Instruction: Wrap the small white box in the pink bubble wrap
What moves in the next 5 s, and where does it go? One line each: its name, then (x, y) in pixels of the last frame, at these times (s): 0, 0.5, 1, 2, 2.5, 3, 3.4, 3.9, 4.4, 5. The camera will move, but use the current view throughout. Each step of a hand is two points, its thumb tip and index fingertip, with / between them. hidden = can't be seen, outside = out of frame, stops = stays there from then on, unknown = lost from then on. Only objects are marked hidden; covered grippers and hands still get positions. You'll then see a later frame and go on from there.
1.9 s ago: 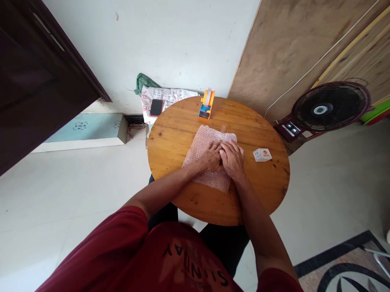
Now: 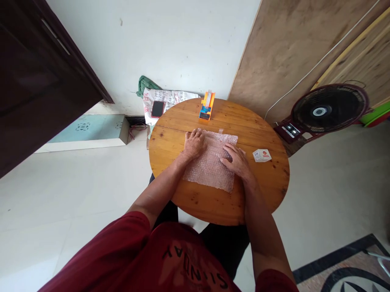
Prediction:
left hand: (206, 143)/(206, 136) (208, 145)/(209, 143) (214, 151)/(216, 147) (213, 151)/(214, 152) (212, 151)/(215, 150) (213, 150)/(216, 151) (212, 152)/(214, 151) (213, 151)/(214, 151) (214, 155)/(218, 152) (209, 148)/(208, 149)

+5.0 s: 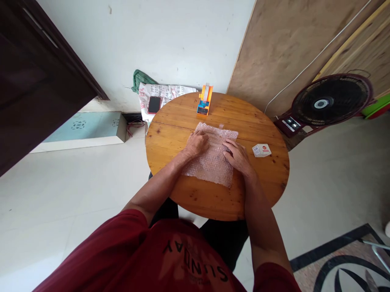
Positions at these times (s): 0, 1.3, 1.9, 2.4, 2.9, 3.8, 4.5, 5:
left hand: (207, 144)/(207, 145) (211, 148)/(212, 147) (209, 152)/(213, 145) (202, 146)/(207, 141) (214, 167)/(222, 166) (214, 170)/(219, 173) stops

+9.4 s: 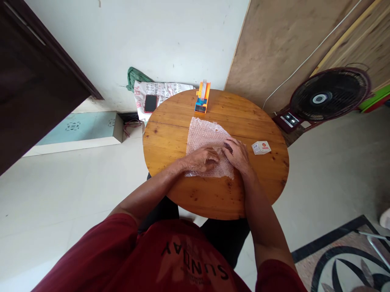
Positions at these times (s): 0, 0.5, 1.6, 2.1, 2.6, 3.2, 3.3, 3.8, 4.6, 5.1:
small white box: (261, 148) (261, 148) (261, 148) (261, 148) (261, 148) (261, 146) (262, 145) (210, 142) (216, 146) (212, 147)
left hand: (216, 167)/(219, 167) (216, 168)/(219, 167) (216, 167)/(218, 166) (214, 166)/(218, 166) (214, 167)/(218, 166) (214, 167)/(218, 167) (214, 167)/(218, 166) (212, 165)/(214, 166) (200, 145)/(205, 146) (198, 147)/(205, 148)
right hand: (224, 148)/(222, 142) (225, 147)/(222, 142) (228, 147)/(223, 142) (235, 142)/(229, 140) unknown

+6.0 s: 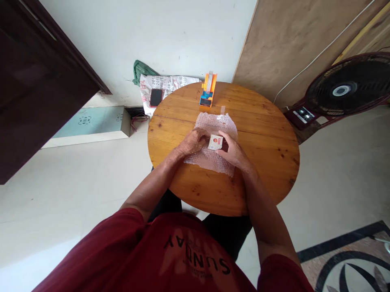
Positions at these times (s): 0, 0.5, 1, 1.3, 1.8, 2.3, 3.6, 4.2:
pink bubble wrap sheet: (212, 144) (212, 144) (212, 143) (213, 141) (214, 135) (215, 135) (219, 141) (219, 141)
left hand: (203, 140)/(210, 140) (205, 163)/(211, 154) (203, 167)/(208, 163) (208, 157)/(209, 158) (210, 147)/(208, 148) (217, 141)/(214, 139) (216, 147)/(211, 146) (213, 146)/(211, 144)
right hand: (218, 151)/(216, 131) (220, 152)/(217, 133) (219, 152)/(216, 133) (217, 151)/(215, 134) (225, 149)/(222, 134) (226, 142)/(225, 143) (223, 148)/(221, 149) (219, 148)/(219, 142)

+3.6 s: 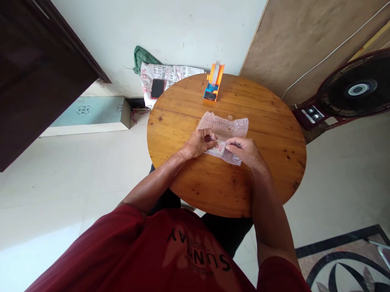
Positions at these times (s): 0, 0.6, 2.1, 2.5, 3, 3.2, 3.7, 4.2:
left hand: (219, 145)/(213, 143) (216, 144)/(214, 141) (206, 146)/(200, 146) (206, 145)/(201, 146) (206, 144)/(210, 133) (207, 143)/(207, 123) (212, 140)/(210, 138) (214, 141)/(215, 143)
right hand: (226, 146)/(225, 148) (222, 146)/(222, 140) (219, 146)/(217, 148) (217, 146)/(215, 149) stops

